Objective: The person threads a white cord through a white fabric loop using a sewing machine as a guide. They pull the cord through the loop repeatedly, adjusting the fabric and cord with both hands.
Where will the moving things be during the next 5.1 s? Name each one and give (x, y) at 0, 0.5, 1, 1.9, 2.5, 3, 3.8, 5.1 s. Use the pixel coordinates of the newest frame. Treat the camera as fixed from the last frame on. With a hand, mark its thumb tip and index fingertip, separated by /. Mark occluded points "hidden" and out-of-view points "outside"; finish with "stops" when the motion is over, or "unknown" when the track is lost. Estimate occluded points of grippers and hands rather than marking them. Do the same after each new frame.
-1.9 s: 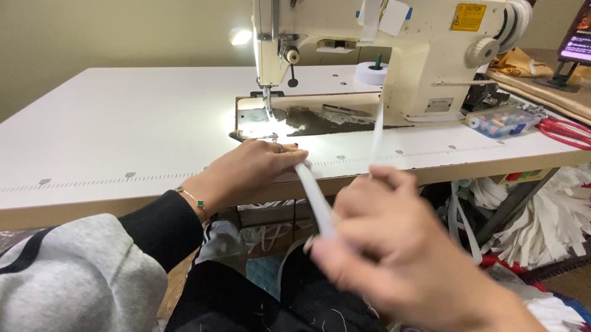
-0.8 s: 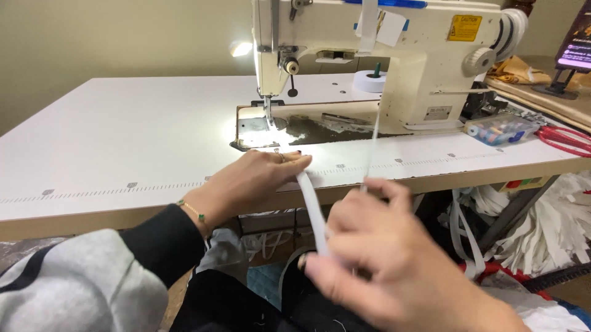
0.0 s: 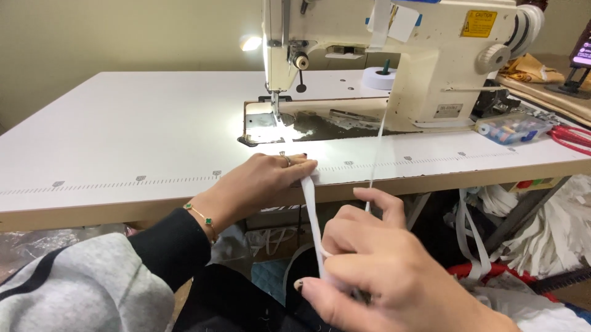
white fabric strip: (313, 217) (332, 207) (330, 208) (328, 218) (338, 192) (327, 214) (324, 219) (330, 202)
white cord: (362, 297) (385, 325) hidden hidden (398, 284) hidden hidden (355, 229)
left hand: (301, 184)/(315, 173) (294, 184)/(320, 164) (311, 195)/(320, 171) (285, 179)/(323, 162) (289, 167)/(302, 172) (301, 184)/(327, 165) (284, 179)/(322, 165) (314, 171)/(306, 170)
right hand: (305, 283)/(355, 294) (341, 256)/(368, 290) (328, 255)/(374, 298) (328, 277)/(384, 300) (363, 211)/(391, 265) (325, 274)/(368, 288) (320, 292)/(371, 313) (331, 255)/(395, 272)

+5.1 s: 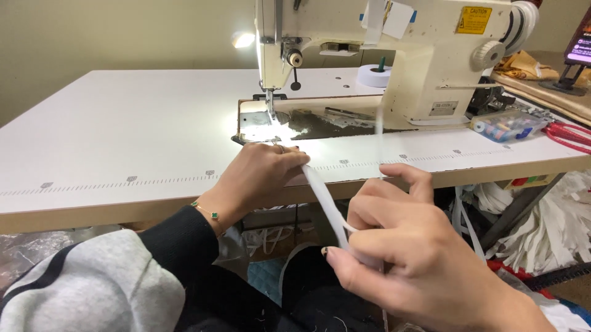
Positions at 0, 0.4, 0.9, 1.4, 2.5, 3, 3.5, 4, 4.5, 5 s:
white fabric strip: (325, 200) (319, 204) (327, 203) (316, 213) (313, 220) (330, 212) (321, 215) (319, 211) (331, 213) (321, 218)
white cord: (349, 228) (330, 232) (346, 214) (331, 256) (327, 251) (347, 217) (338, 239) (336, 247) (347, 220) (361, 250)
left hand: (309, 168)/(301, 168) (297, 179)/(311, 172) (302, 180)/(316, 162) (289, 178)/(315, 162) (296, 194)/(314, 172) (297, 192)/(313, 174) (276, 181)/(315, 168) (294, 169)/(307, 169) (281, 186)/(318, 173) (303, 184)/(311, 174)
right hand: (325, 254)/(390, 271) (312, 256)/(372, 273) (326, 247)/(381, 273) (306, 288)/(375, 304) (304, 288)/(355, 295) (331, 253)/(395, 271) (318, 279)/(371, 293) (318, 286)/(380, 301) (332, 250)/(395, 278) (319, 283)/(360, 292)

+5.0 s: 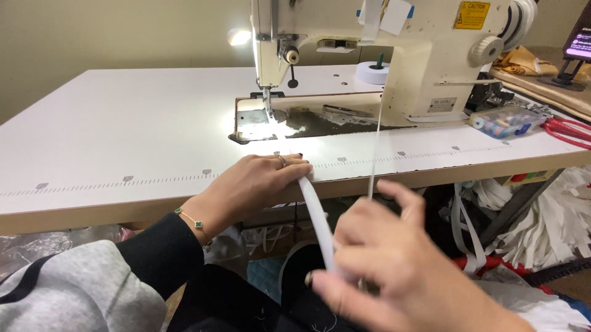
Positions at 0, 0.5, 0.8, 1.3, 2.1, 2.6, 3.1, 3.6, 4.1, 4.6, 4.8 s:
white fabric strip: (319, 217) (326, 218) (326, 199) (333, 204) (319, 216) (328, 211) (324, 210) (327, 200) (328, 95) (323, 204) (323, 220)
white cord: (359, 249) (374, 282) (384, 305) (386, 307) (334, 242) (338, 236) (342, 231) (395, 302) (394, 185) (335, 206) (336, 243)
left hand: (301, 183)/(308, 173) (294, 180)/(315, 176) (288, 153)/(305, 154) (302, 180)/(314, 167) (302, 192)/(317, 169) (289, 180)/(311, 157) (303, 178)/(316, 169) (288, 170)/(309, 164) (297, 132)/(299, 135) (294, 189)/(315, 173) (287, 183)/(318, 173)
right hand: (316, 282)/(358, 292) (328, 282)/(380, 305) (337, 246)/(373, 283) (335, 246)/(374, 291) (313, 272)/(361, 284) (331, 261)/(387, 284) (320, 266)/(366, 276) (331, 236)/(337, 256) (344, 59)/(361, 86) (320, 238)/(367, 266) (320, 281)/(364, 304)

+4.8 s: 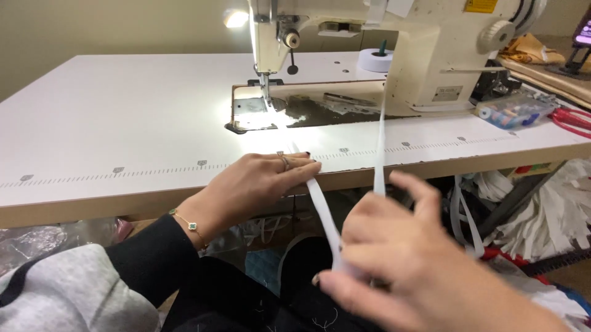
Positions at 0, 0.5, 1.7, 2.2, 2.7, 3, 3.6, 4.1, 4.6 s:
white fabric strip: (326, 217) (337, 205) (346, 200) (333, 213) (330, 227) (352, 190) (347, 214) (341, 201) (328, 224)
white cord: (341, 242) hidden (377, 209) (358, 250) (351, 268) (401, 281) (389, 304) (373, 286) (341, 204)
left hand: (288, 177)/(320, 167) (290, 168)/(312, 160) (295, 169)/(314, 162) (298, 174)/(318, 166) (301, 187)/(322, 171) (312, 169)/(300, 171) (305, 175)/(324, 164) (305, 177)/(309, 127) (321, 199)/(339, 213)
right hand: (324, 282)/(370, 306) (350, 263)/(405, 290) (367, 239)/(399, 264) (335, 285)/(395, 311) (327, 299)/(386, 305) (363, 218)/(363, 255) (347, 256)/(353, 291) (341, 235)/(343, 266) (342, 255)/(351, 277)

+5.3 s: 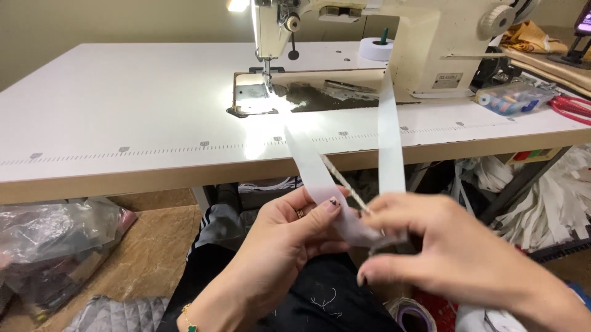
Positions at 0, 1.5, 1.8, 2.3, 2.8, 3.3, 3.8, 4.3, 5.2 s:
white fabric strip: (334, 205) (337, 215) (339, 229) (334, 235) (338, 213) (331, 202) (345, 168) (359, 186) (454, 121)
white cord: (351, 192) (362, 240) (363, 257) (361, 286) (352, 243) (344, 207) (393, 254) (364, 242) (457, 166)
left hand: (336, 206)/(348, 195) (308, 169)/(324, 153) (305, 168)/(322, 150) (290, 162)/(326, 154) (300, 154)/(317, 145) (295, 159)/(319, 146) (307, 141)/(312, 104) (345, 185)/(365, 158) (447, 116)/(478, 133)
right hand: (360, 275)/(355, 252) (330, 284)/(400, 301) (331, 297)/(411, 311) (382, 286)/(399, 308) (345, 283)/(398, 279) (327, 253)/(374, 257) (336, 187)/(361, 203) (359, 289)/(352, 276) (422, 266)/(429, 261)

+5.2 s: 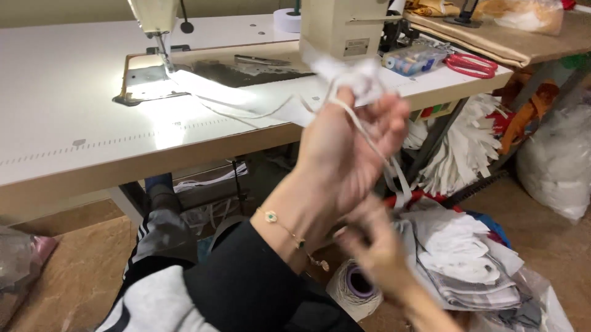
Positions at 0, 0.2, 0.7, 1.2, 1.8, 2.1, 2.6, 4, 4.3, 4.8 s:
white fabric strip: (346, 83) (274, 9) (268, 195) stops
white cord: (360, 129) (322, 168) (412, 98) (338, 149) (364, 105) (343, 158) (345, 72) (326, 177) (410, 199) (351, 137)
left hand: (340, 78)/(367, 92) (262, 13)/(295, 24) (394, 130)/(412, 170) (293, 21)/(332, 31) (349, 44)/(376, 67) (367, 134)/(359, 103) outside/(370, 16) (352, 120)/(350, 128) (432, 168)/(435, 189) outside/(329, 10)
right hand: (348, 231)/(352, 224) (365, 256)/(360, 276) (458, 120)/(454, 109) (376, 222)/(375, 253) (337, 249)/(331, 263) (404, 188)/(397, 209) (359, 211)/(340, 225) (418, 130)/(394, 165) (506, 75)/(480, 90) (337, 255)/(324, 249)

